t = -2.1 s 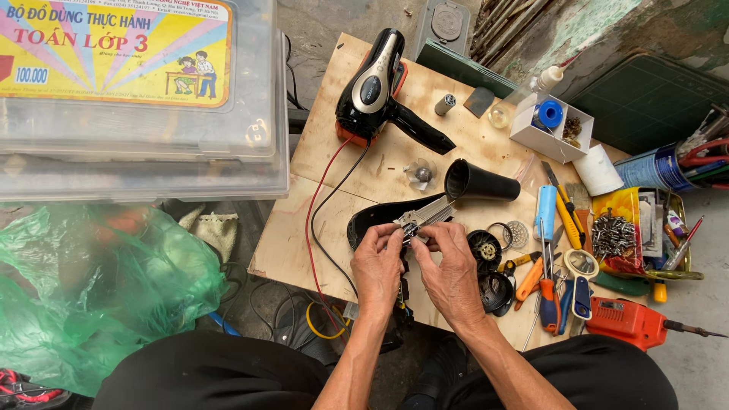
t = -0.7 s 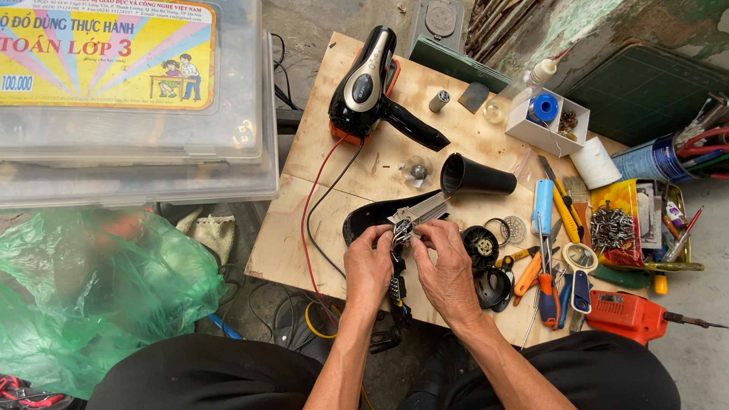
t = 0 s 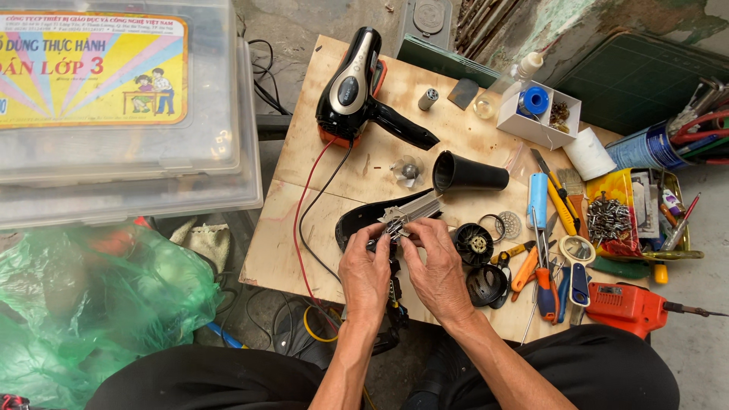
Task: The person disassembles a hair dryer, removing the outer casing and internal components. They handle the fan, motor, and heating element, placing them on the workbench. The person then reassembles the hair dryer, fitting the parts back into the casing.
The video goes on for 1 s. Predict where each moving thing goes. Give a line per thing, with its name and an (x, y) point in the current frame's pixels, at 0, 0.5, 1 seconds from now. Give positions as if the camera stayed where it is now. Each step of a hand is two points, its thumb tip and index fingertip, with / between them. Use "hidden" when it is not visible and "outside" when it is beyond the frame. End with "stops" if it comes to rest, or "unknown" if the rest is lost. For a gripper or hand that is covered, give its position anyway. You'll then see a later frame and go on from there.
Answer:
right hand: (404, 238)/(404, 227) (403, 238)/(404, 226) (435, 238)/(427, 222)

